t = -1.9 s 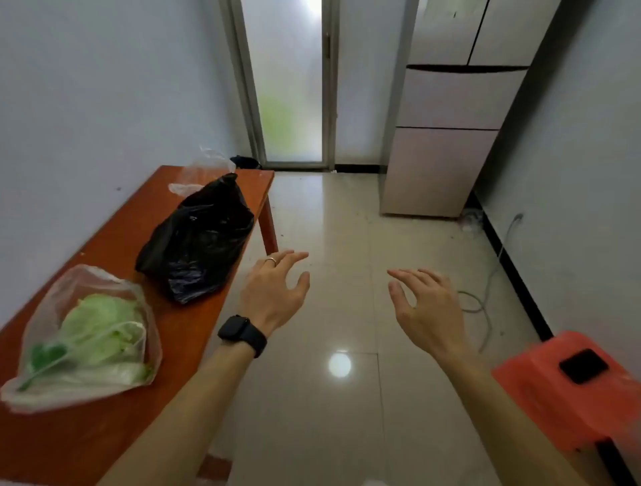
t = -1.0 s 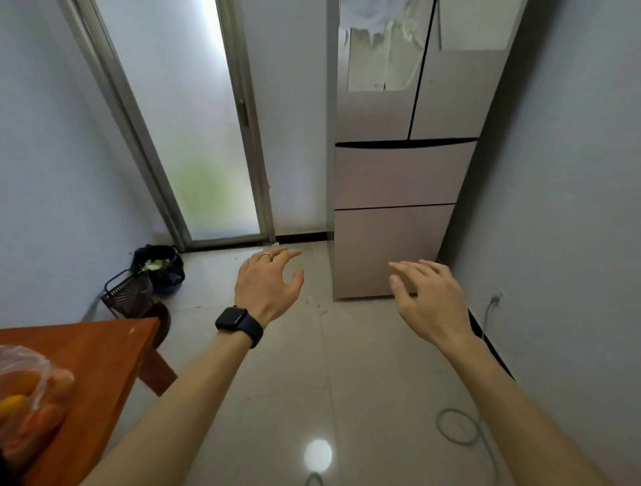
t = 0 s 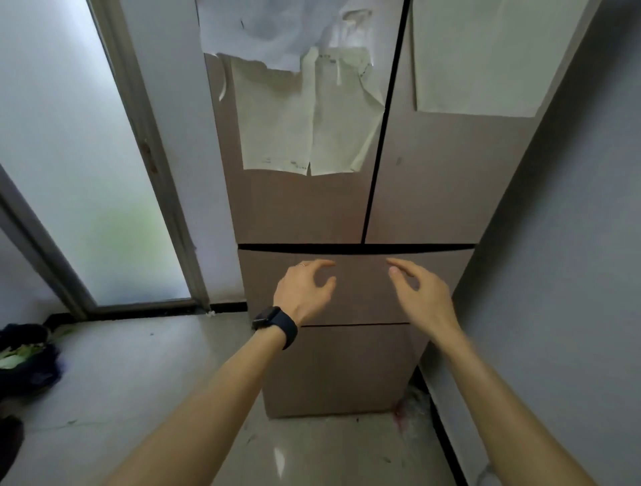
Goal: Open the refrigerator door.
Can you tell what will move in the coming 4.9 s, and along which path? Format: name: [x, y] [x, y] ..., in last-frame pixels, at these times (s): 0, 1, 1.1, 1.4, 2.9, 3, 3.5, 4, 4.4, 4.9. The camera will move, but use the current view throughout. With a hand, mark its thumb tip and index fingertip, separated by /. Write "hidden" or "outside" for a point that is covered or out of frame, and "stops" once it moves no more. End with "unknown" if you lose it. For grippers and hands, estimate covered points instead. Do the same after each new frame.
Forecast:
left upper refrigerator door with torn papers: [301, 120] [309, 126] [310, 125] [315, 120] [499, 132] [499, 132] [499, 132] [499, 132] [499, 132] [354, 69]
right upper refrigerator door with paper sheet: [466, 120] [457, 139] [463, 138] [467, 136] outside outside outside outside [576, 172] [576, 172]
left hand: [334, 277]/[333, 263] [341, 210]/[331, 231] [344, 208]/[332, 231] [335, 225]/[325, 249] [529, 223]/[522, 205] [566, 231]/[562, 213] outside/[632, 203] [601, 243]/[613, 225] [429, 271]/[429, 256] [365, 226]/[328, 175]
right hand: [392, 268]/[386, 259] [407, 215]/[390, 236] [408, 213]/[390, 235] [416, 223]/[396, 243] [530, 270]/[625, 234] [561, 273]/outside [633, 254]/outside [631, 277]/[640, 259] [474, 297]/[472, 276] [382, 223]/[396, 209]

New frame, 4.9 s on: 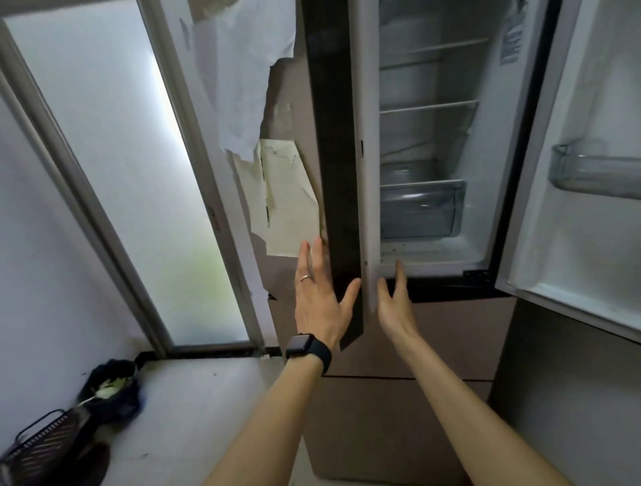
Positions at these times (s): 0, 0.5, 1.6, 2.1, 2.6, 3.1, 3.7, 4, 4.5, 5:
left upper refrigerator door with torn papers: [306, 160] [289, 178] [175, 202] [183, 202] [181, 181] stops
clear plastic crisper drawer: [419, 210] [419, 210] [419, 210] [419, 210] [419, 210] [419, 210] [419, 210] [419, 210] [378, 217] [386, 232]
left hand: [358, 281]/[314, 238] [305, 301]/[272, 264] [162, 293]/[116, 266] [164, 293]/[116, 266] [251, 321]/[241, 295] [398, 293]/[393, 269] [373, 209]/[368, 217] [363, 198]/[365, 202] [363, 198]/[366, 204] [366, 220]/[369, 225]
right hand: [382, 276]/[401, 260] [343, 296]/[360, 279] [198, 332]/[199, 301] [204, 335]/[194, 302] [301, 332]/[293, 302] [437, 316]/[434, 289] [427, 219]/[431, 212] [407, 199]/[407, 203] [409, 195]/[409, 199] [421, 217]/[418, 220]

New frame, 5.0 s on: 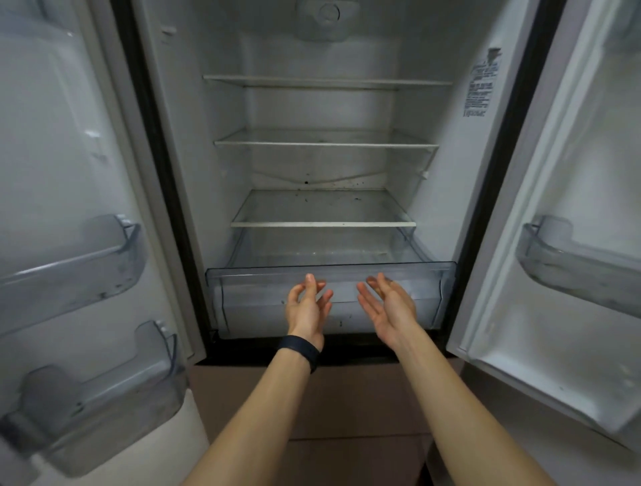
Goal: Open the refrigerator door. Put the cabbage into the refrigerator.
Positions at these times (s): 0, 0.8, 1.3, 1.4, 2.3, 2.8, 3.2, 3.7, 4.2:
clear plastic crisper drawer: [335, 296] [286, 370] hidden hidden hidden hidden hidden hidden hidden
left hand: [312, 278]/[316, 282] outside unknown
right hand: [376, 277]/[372, 279] outside unknown

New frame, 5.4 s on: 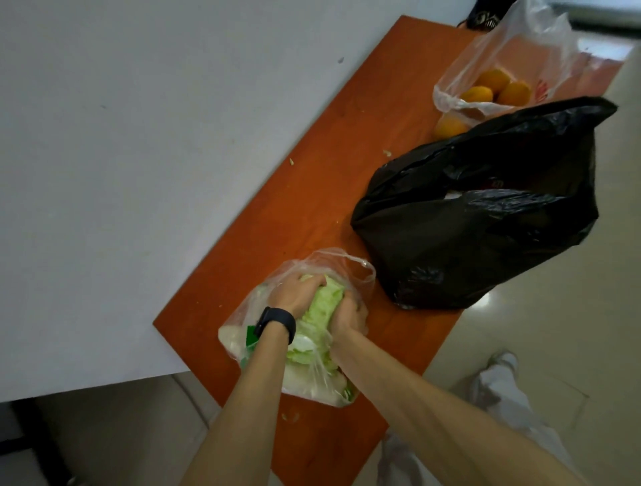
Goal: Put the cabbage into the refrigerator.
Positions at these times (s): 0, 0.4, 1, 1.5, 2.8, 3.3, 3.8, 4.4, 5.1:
green cabbage: [319, 313] [318, 310] [317, 263] hidden hidden hidden hidden hidden hidden
left hand: [326, 277]/[318, 280] [324, 274]/[292, 264] [339, 185]/[297, 185] unknown
right hand: [342, 291]/[344, 297] [355, 283]/[348, 295] [356, 225]/[325, 236] unknown

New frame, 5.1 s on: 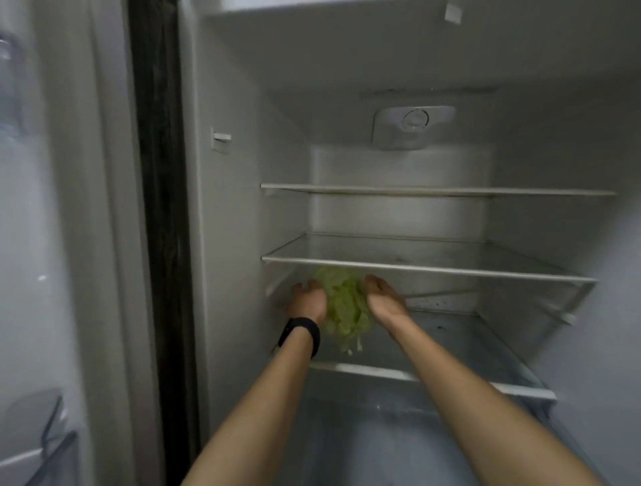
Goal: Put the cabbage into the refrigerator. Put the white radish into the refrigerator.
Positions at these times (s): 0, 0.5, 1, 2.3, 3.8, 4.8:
left hand: [309, 284]/[302, 288] [346, 437]/[327, 378] unknown
right hand: [368, 278]/[366, 280] [404, 451]/[383, 395] unknown

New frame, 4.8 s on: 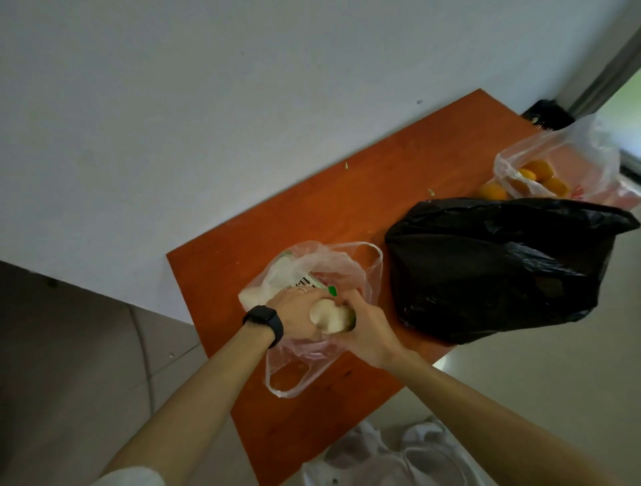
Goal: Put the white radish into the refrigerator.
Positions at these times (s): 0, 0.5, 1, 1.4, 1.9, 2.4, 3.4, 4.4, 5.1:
white radish: [319, 313] [320, 305] [326, 227] outside hidden hidden hidden hidden hidden
translucent plastic vegetable bag: [316, 306] [320, 317] [331, 331] [434, 326] hidden hidden hidden hidden hidden
left hand: [322, 336]/[333, 294] [321, 330]/[329, 287] [340, 216]/[317, 180] [627, 31]/[563, 40] unknown
right hand: [326, 336]/[335, 303] [337, 339]/[344, 314] [346, 291]/[366, 245] [578, 237]/outside unknown

